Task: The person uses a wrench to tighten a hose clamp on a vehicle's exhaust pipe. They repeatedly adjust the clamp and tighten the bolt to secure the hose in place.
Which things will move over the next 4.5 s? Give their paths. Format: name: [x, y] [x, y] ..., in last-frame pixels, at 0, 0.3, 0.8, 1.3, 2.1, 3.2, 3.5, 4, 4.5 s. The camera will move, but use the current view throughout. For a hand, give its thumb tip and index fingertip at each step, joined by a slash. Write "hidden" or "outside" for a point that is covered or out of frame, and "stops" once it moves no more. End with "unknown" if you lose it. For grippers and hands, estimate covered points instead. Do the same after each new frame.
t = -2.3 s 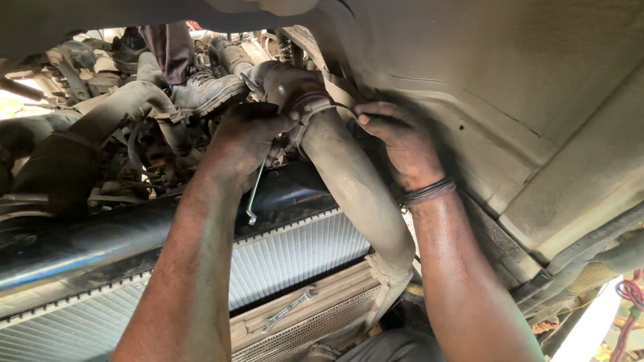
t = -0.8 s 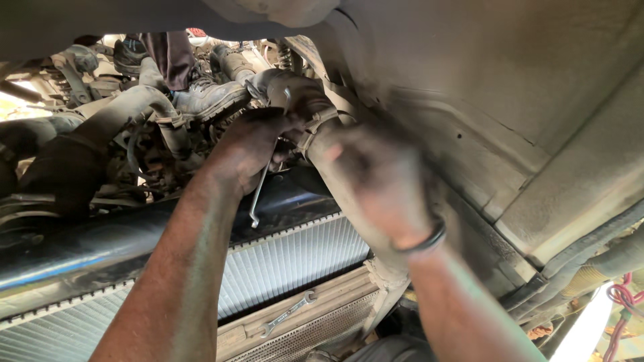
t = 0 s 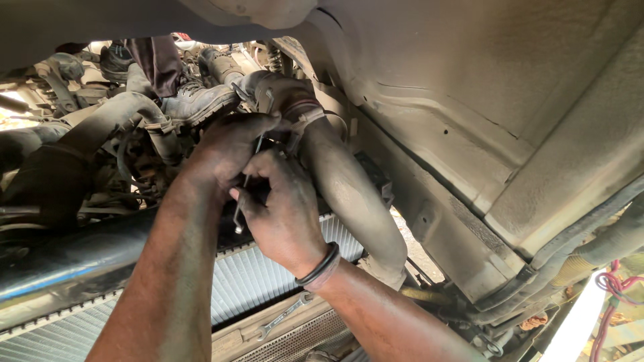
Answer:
long silver ring wrench: [254, 163] [287, 153] [418, 70] [387, 45] [407, 97] [409, 96] [389, 176] [368, 195] [366, 194]
metal hose clamp: [306, 121] [306, 121] [323, 132] [321, 131] [322, 135] [328, 136] stops
left hand: [274, 114]/[286, 125] [251, 82]/[286, 128] [314, 131]/[318, 127] [316, 140]/[321, 132] [325, 129]/[311, 141] [316, 128]/[315, 128] [315, 129]/[319, 128] [319, 129]/[320, 130] [320, 129]/[319, 135]
right hand: [239, 193]/[250, 176] [297, 196]/[299, 168] [371, 94]/[384, 77] [355, 79]/[364, 57] [373, 101]/[389, 79] [396, 94]/[390, 91] [375, 177]/[369, 164] [359, 201]/[356, 178] [354, 206]/[351, 193]

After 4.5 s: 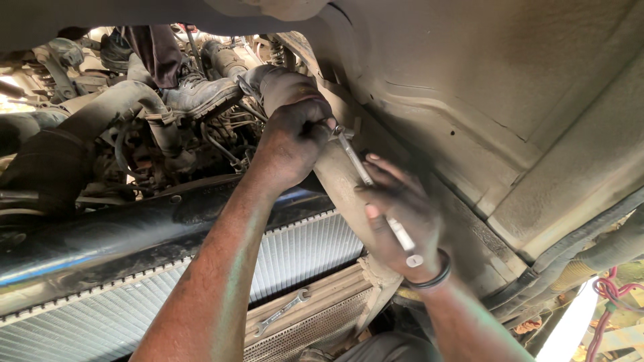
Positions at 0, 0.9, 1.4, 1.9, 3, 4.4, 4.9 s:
long silver ring wrench: [374, 192] [373, 194] [384, 195] [417, 73] [406, 62] [382, 194] [427, 101]
left hand: [329, 125]/[327, 131] [328, 128]/[339, 121] [323, 127]/[332, 125] [331, 127]/[336, 127] [330, 129]/[333, 132] [337, 130]/[343, 127] [334, 130]/[338, 132]
right hand: [362, 203]/[359, 191] [362, 211]/[356, 194] [382, 198]/[371, 183] [417, 58]/[400, 35] [406, 38]/[391, 28] [391, 195]/[379, 176] [438, 93]/[434, 89]

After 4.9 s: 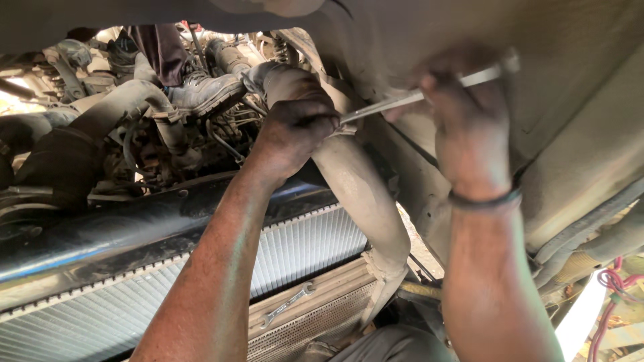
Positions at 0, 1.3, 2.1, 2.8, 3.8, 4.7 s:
long silver ring wrench: [425, 93] [420, 133] [381, 188] [420, 109] [424, 108] [389, 184]
right hand: [435, 84]/[431, 81] [427, 126]/[400, 122] [378, 196]/[365, 178] [420, 103]/[417, 107] [435, 101]/[415, 95] [398, 185]/[384, 162]

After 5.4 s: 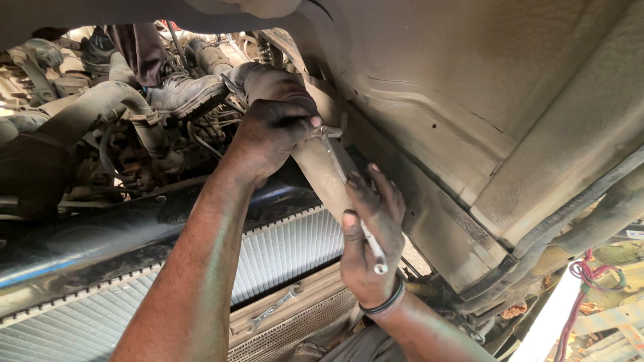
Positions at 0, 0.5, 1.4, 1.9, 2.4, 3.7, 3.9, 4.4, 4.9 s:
long silver ring wrench: [352, 199] [379, 171] [363, 58] [368, 56] [369, 61] [373, 61] [374, 61] [410, 70] [449, 111]
left hand: [321, 124]/[321, 126] [320, 123]/[323, 122] [315, 133]/[321, 129] [314, 132]/[320, 132] [317, 130]/[323, 130] [304, 132]/[319, 124] [304, 133]/[317, 124] [306, 130]/[311, 126] [283, 117]/[299, 130]
right hand: [345, 214]/[348, 183] [389, 160]/[367, 163] [360, 9]/[357, 30] [372, 31]/[366, 69] [367, 26]/[366, 53] [350, 73]/[338, 92] [353, 71]/[340, 90] [398, 120]/[387, 121] [420, 167]/[410, 162]

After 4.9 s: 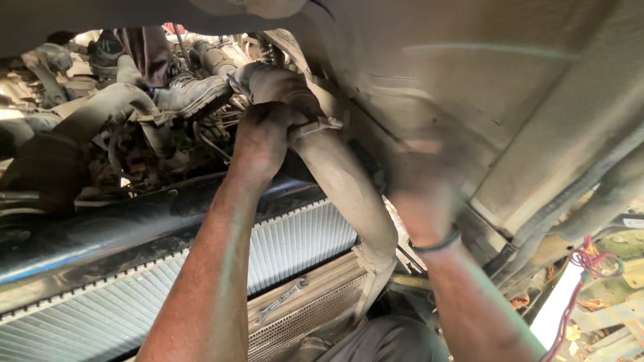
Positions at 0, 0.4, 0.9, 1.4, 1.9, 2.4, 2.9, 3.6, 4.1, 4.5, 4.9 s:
long silver ring wrench: [443, 106] [394, 150] [370, 142] [502, 115] [492, 90] [369, 126] [351, 145] [515, 84] [382, 116] [525, 92] [358, 133]
left hand: [283, 117]/[299, 129] [284, 113]/[301, 122] [282, 120]/[301, 117] [277, 123]/[292, 112] [285, 116]/[293, 113] [275, 118]/[290, 113] [284, 111]/[296, 113] [283, 118]/[288, 118] [281, 112]/[291, 114] [279, 120]/[289, 111] [281, 119]/[293, 108]
right hand: [416, 161]/[407, 156] [417, 158]/[408, 152] [396, 172]/[401, 175] [406, 176]/[400, 164] [394, 167]/[386, 162] [390, 164]/[383, 154] [386, 168]/[386, 165] [471, 140]/[447, 148] [408, 153]/[402, 148] [406, 155]/[410, 150] [395, 147]/[393, 148]

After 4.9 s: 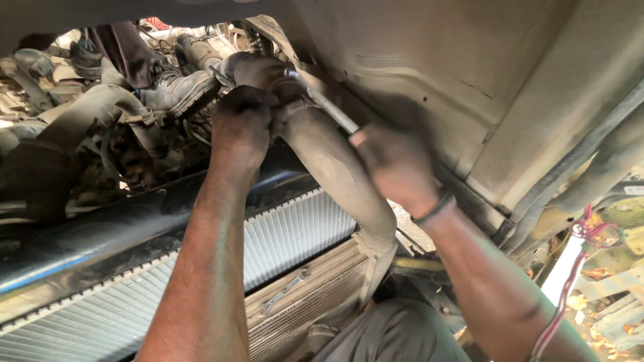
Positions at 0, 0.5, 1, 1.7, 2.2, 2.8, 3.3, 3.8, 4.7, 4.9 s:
long silver ring wrench: [344, 121] [397, 86] [490, 67] [353, 128] [426, 85] [356, 132] [427, 56] [378, 92] [357, 135] [363, 115]
metal hose clamp: [294, 107] [294, 109] [297, 113] [297, 112] [296, 113] [301, 116] [308, 117] [298, 116] stops
left hand: [263, 110]/[275, 98] [264, 113]/[275, 102] [265, 113]/[278, 108] [264, 108]/[274, 104] [264, 110]/[276, 104] [278, 105]/[285, 114] [294, 97]/[298, 100] [289, 111]/[291, 108] [296, 113]/[299, 108] [299, 111]/[298, 106]
right hand: [384, 133]/[381, 134] [374, 147]/[370, 142] [394, 142]/[392, 139] [388, 150]/[393, 152] [395, 129]/[389, 137] [386, 141]/[387, 154] [371, 90]/[369, 102] [322, 97]/[319, 101] [329, 115]/[313, 109] [341, 105]/[327, 97]

